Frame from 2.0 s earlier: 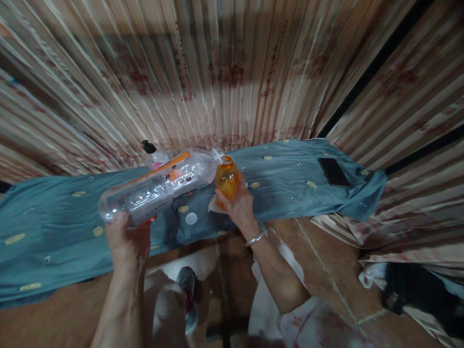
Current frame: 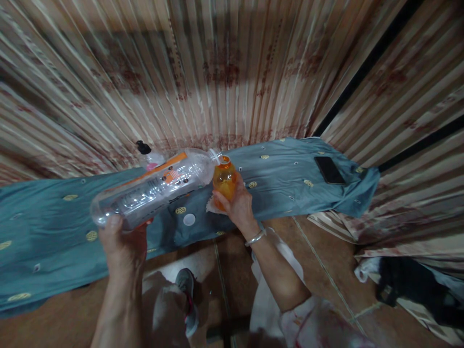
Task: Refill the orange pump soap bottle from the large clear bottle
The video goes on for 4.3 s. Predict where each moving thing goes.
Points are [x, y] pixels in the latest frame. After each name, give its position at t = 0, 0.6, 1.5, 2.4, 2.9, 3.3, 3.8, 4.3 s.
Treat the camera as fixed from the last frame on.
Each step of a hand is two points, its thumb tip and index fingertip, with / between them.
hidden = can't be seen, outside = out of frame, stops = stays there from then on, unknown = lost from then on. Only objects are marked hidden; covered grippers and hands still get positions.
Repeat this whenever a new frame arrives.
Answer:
left hand: [126, 212]/[125, 193] [127, 212]/[125, 195] [125, 212]/[111, 188] [123, 214]/[126, 200] [124, 213]/[127, 199] [122, 214]/[126, 199] [125, 213]/[116, 191] [123, 213]/[113, 189]

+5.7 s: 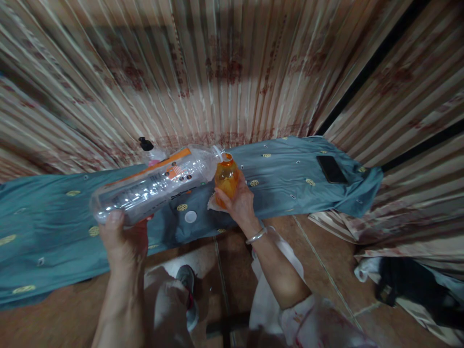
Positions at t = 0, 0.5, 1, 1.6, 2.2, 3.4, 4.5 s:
left hand: [128, 208]/[114, 182] [125, 209]/[116, 184] [126, 209]/[118, 185] [127, 209]/[125, 190] [126, 208]/[118, 189] [127, 208]/[122, 188] [128, 207]/[123, 185]

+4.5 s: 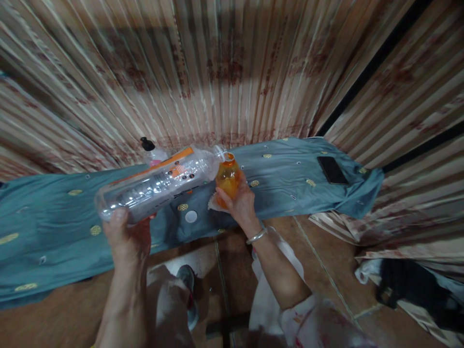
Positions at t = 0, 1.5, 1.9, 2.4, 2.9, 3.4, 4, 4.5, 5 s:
left hand: [131, 205]/[125, 184] [130, 208]/[115, 191] [132, 207]/[116, 193] [131, 207]/[119, 193] [133, 206]/[120, 191] [131, 206]/[120, 191] [130, 207]/[126, 193] [126, 207]/[129, 194] [127, 206]/[130, 192]

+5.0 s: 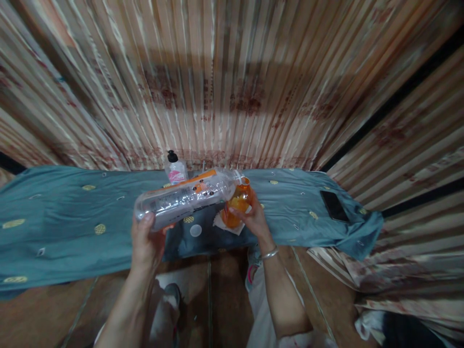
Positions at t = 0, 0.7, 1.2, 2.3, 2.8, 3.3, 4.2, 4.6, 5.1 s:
large clear bottle with orange label: [186, 197] [184, 196] [184, 198] [171, 201] [167, 202] stops
left hand: [156, 210]/[156, 198] [153, 209]/[157, 199] [152, 209]/[156, 199] [139, 215]/[132, 194] [133, 218]/[131, 198] [136, 218]/[137, 202] stops

